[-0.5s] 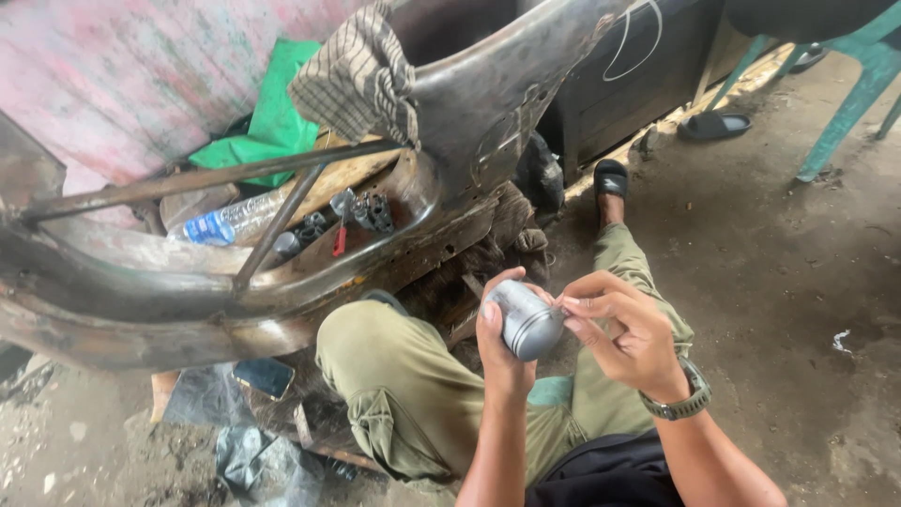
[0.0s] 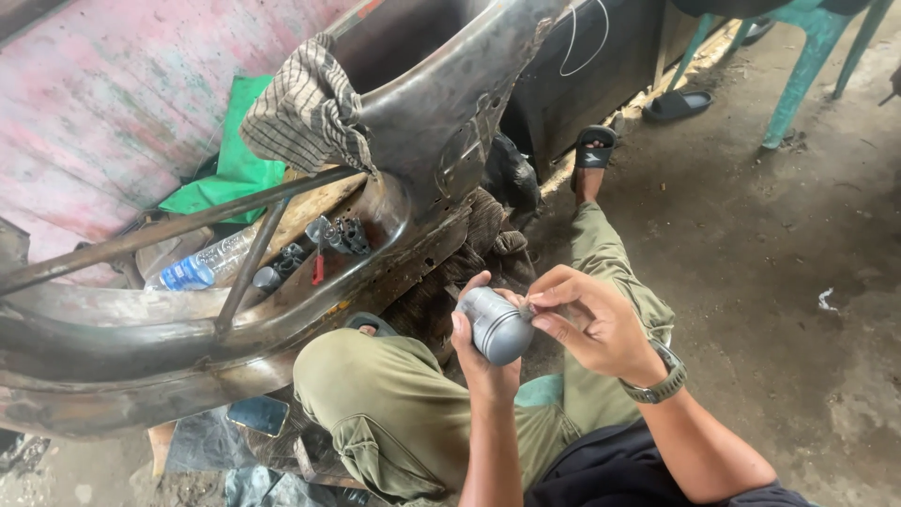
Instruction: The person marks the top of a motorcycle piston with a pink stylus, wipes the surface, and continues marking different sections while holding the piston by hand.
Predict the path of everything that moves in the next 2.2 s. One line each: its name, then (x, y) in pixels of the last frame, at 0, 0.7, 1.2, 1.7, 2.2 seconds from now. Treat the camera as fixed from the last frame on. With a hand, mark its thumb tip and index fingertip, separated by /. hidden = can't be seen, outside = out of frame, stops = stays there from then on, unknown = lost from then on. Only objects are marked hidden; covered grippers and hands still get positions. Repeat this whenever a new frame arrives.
silver metal piston: (494, 325) (504, 304) (509, 298) (508, 300) (506, 309)
pink-red stylus: (528, 310) (536, 294) (552, 254) (546, 255) (579, 241)
left hand: (449, 318)/(484, 275) (452, 305)/(500, 269) (485, 321)/(492, 281) (485, 323)/(491, 280) (498, 324)/(500, 272)
right hand: (537, 317)/(532, 305) (541, 305)/(540, 291) (547, 300)/(543, 292) (547, 308)/(542, 301) (558, 284)/(551, 283)

